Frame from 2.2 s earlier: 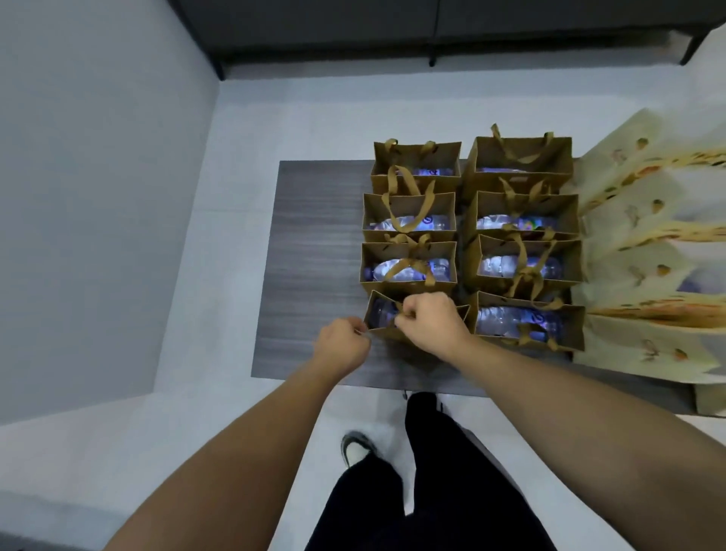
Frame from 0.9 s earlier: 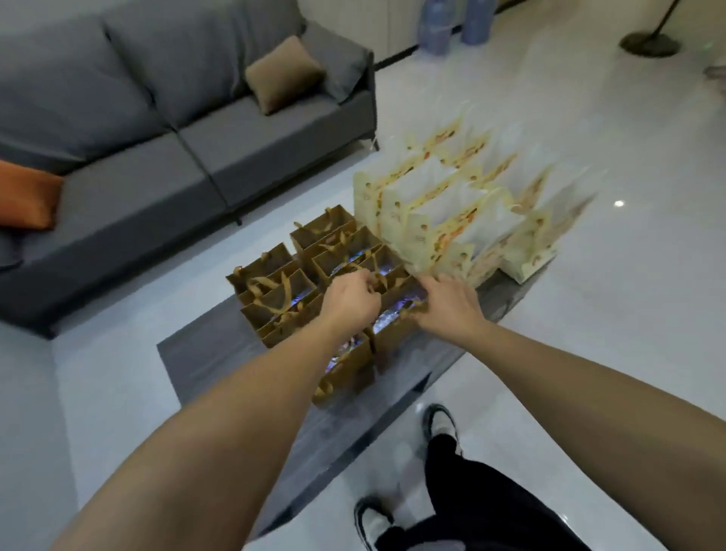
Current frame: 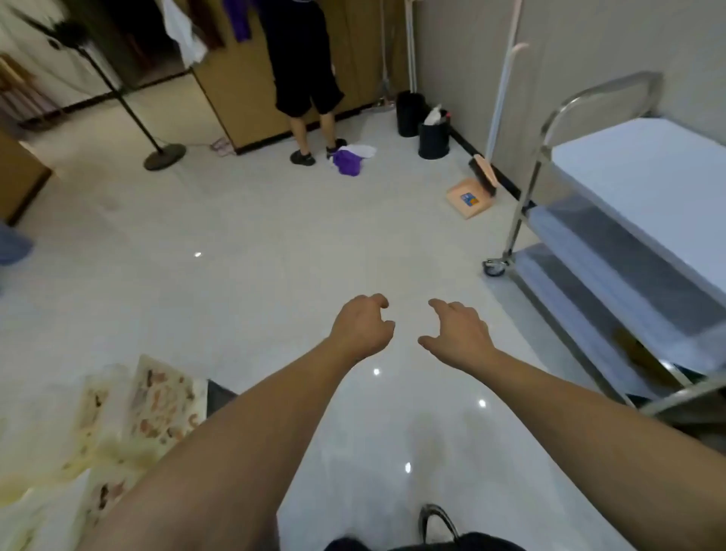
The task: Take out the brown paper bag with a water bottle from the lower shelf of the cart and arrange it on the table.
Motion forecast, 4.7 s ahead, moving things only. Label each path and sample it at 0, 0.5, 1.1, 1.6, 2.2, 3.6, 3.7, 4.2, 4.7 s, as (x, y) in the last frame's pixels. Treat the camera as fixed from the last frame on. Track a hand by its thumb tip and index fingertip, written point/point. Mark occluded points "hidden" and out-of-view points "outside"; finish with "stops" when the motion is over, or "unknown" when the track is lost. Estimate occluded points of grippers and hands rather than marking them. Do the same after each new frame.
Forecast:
brown paper bag with water bottle: (641, 354) (641, 354) (641, 354) (641, 354) (636, 350) (615, 354) (600, 348) (612, 370) outside
left hand: (390, 320)/(383, 300) (517, 257)/(518, 248) (595, 321)/(592, 315) (601, 339)/(600, 334) (628, 330)/(620, 326) (586, 348)/(585, 346) (584, 351)/(579, 347) (609, 358)/(603, 353) outside
right hand: (419, 336)/(433, 300) (533, 286)/(561, 275) (598, 340)/(622, 343) (617, 356)/(640, 360) (593, 361)/(593, 362) (599, 360)/(596, 361) (616, 358)/(614, 356) (648, 370)/(642, 375) outside

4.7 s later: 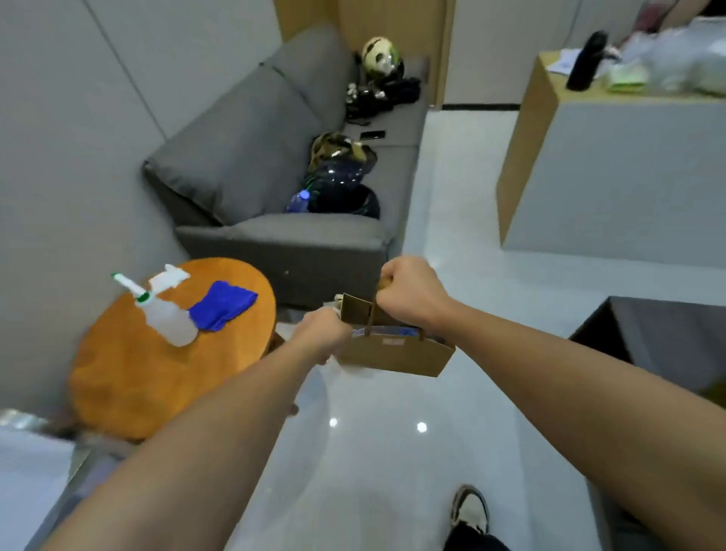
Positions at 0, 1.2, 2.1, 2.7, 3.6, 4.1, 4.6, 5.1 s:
brown paper bag with water bottle: (391, 344) outside outside outside outside outside hidden hidden
left hand: (348, 325)/(343, 331) (711, 245)/(708, 245) outside outside outside outside outside (618, 519)/outside
right hand: (378, 295)/(379, 303) outside outside outside outside outside outside (518, 466)/(496, 535)

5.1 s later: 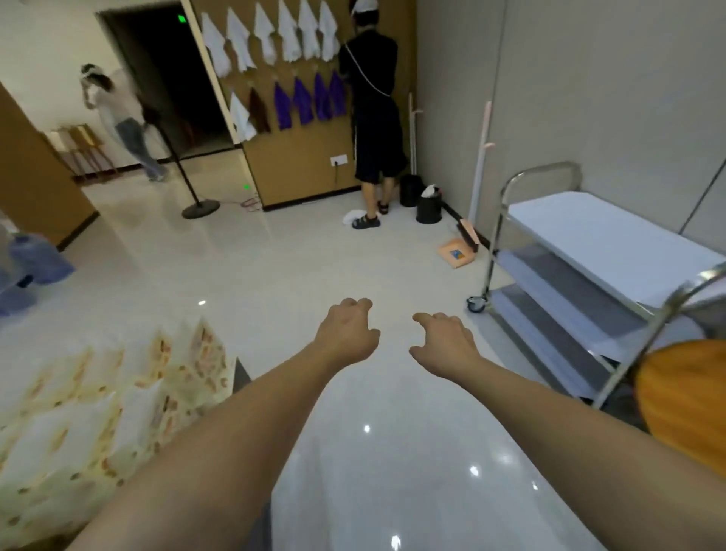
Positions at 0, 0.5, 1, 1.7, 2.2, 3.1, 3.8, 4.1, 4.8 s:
left hand: (373, 327)/(365, 300) (481, 276)/(481, 263) (501, 257)/(504, 253) (515, 300)/(517, 297) (534, 348)/(538, 344) (568, 345)/(572, 338) (573, 347)/(579, 346) stops
right hand: (414, 345)/(416, 313) (511, 298)/(518, 285) (524, 281)/(540, 276) (527, 321)/(541, 325) (549, 358)/(560, 360) (601, 354)/(619, 353) (577, 373)/(597, 365) (569, 362)/(572, 366) (578, 358)/(583, 363)

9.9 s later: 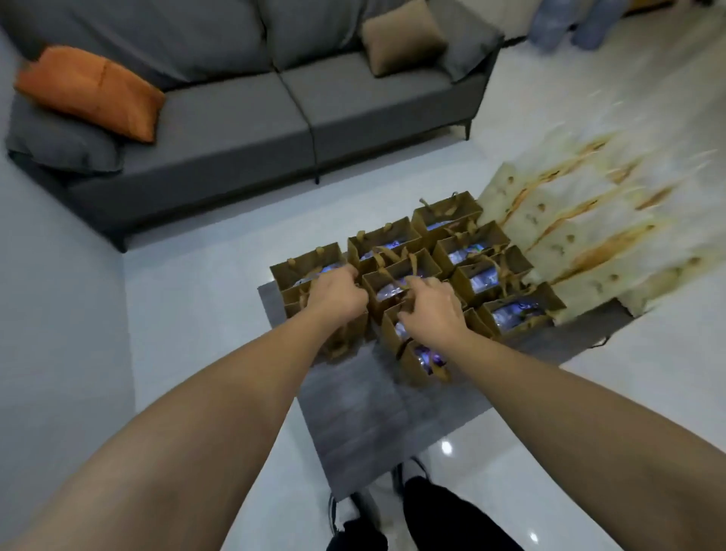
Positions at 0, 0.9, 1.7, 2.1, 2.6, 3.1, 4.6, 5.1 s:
left hand: (360, 292)/(360, 279) outside outside outside outside outside unknown
right hand: (401, 311)/(409, 277) outside outside outside outside outside outside outside

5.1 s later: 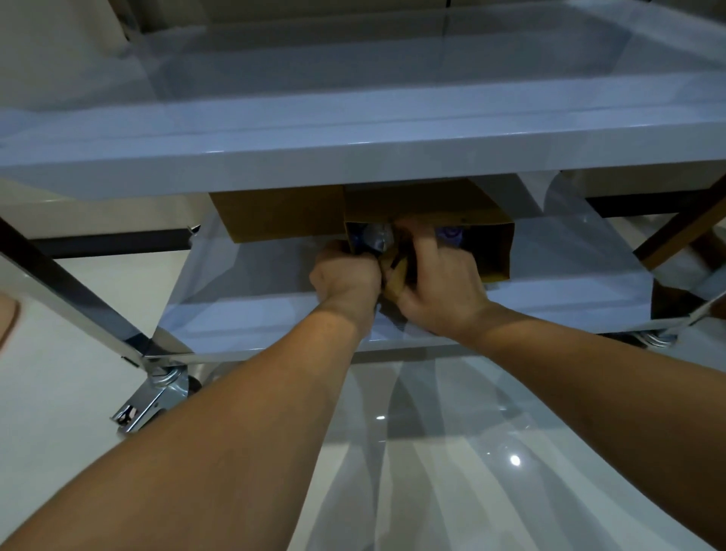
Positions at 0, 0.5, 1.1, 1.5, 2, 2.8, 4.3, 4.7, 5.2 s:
brown paper bag with water bottle: (428, 231) (426, 257) hidden hidden hidden hidden hidden hidden hidden
left hand: (360, 256)/(365, 250) (352, 307)/(358, 284) unknown
right hand: (387, 270)/(400, 214) (393, 327)/(376, 302) unknown

